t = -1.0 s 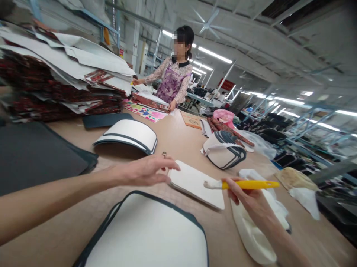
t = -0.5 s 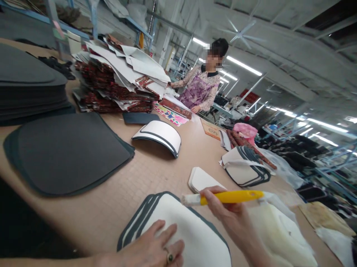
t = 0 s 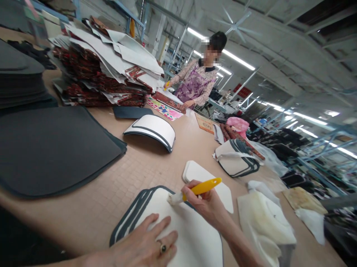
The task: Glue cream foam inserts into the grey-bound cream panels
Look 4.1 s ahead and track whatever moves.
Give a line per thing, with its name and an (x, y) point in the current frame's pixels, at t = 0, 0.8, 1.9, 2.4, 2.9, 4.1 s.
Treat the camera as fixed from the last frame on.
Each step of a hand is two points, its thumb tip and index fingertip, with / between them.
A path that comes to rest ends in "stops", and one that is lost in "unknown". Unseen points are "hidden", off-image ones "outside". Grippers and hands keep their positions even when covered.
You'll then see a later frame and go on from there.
yellow-handled glue brush: (195, 191) (235, 242) outside (272, 196) (257, 197) (327, 198)
cream foam insert: (209, 182) (209, 182) (209, 182) (209, 182) (210, 183) (254, 152)
right hand: (184, 188)/(185, 195) (208, 230)/(206, 237) outside/(300, 262) (258, 186)/(250, 188) (248, 187)/(240, 179) (288, 185)/(306, 168)

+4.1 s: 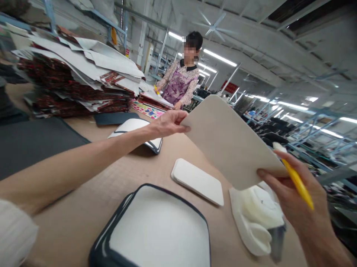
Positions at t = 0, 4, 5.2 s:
yellow-handled glue brush: (293, 177) outside hidden
cream foam insert: (231, 142) (162, 229) (157, 227)
left hand: (194, 132)/(190, 125) (133, 206)/(140, 197) (198, 265)/(196, 261)
right hand: (259, 169)/(275, 151) (216, 258)/(224, 241) unknown

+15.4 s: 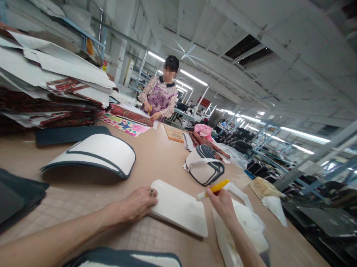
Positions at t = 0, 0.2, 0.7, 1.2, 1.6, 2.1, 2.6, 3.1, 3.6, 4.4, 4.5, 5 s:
yellow-handled glue brush: (213, 190) (192, 181) (206, 189) (179, 192) (198, 205) (223, 205) (202, 214) (188, 214) (191, 215) (195, 213) (194, 213) (193, 216)
left hand: (149, 211)/(152, 210) (149, 211)/(152, 209) (147, 211)/(152, 209) (150, 189)/(162, 186) (148, 194)/(161, 189) (149, 211)/(162, 194) (147, 206)/(157, 201) (147, 208)/(149, 207) (148, 206)/(149, 204) (149, 208)/(149, 205) (149, 207)/(150, 205) (148, 204)/(151, 206)
right hand: (206, 188)/(206, 193) (187, 178)/(186, 181) (200, 186)/(201, 192) (173, 188)/(174, 194) (191, 202)/(192, 207) (212, 204)/(210, 206) (194, 218)/(190, 207) (186, 225)/(177, 209) (189, 226)/(180, 211) (189, 217)/(183, 209) (189, 219)/(183, 211) (189, 223)/(182, 212)

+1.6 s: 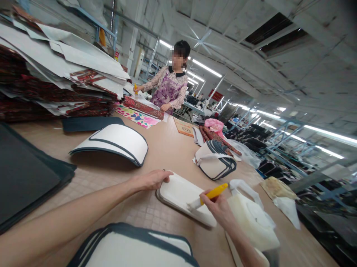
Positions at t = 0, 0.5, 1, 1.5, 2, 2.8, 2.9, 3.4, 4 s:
yellow-handled glue brush: (209, 197) (235, 199) (211, 206) (197, 204) (200, 206) (204, 204) (203, 204) stops
cream foam insert: (186, 198) (186, 198) (186, 196) (186, 193) stops
left hand: (159, 182)/(172, 179) (161, 197)/(173, 184) (158, 193)/(168, 189) (159, 194)/(161, 193) (160, 193)/(161, 191) (160, 194)/(161, 192) (161, 194)/(162, 192) (160, 191)/(163, 193) (161, 189)/(161, 193)
right hand: (201, 194)/(202, 198) (224, 197)/(221, 199) (203, 208)/(199, 198) (195, 214)/(187, 198) (198, 215)/(189, 200) (199, 207)/(193, 199) (198, 208)/(192, 201) (198, 212)/(191, 202) (199, 209)/(192, 202)

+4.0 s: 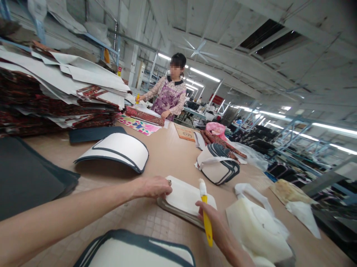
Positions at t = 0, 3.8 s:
yellow-handled glue brush: (206, 212) outside
cream foam insert: (187, 197) outside
left hand: (162, 194)/(162, 199) outside
right hand: (202, 215)/(194, 208) outside

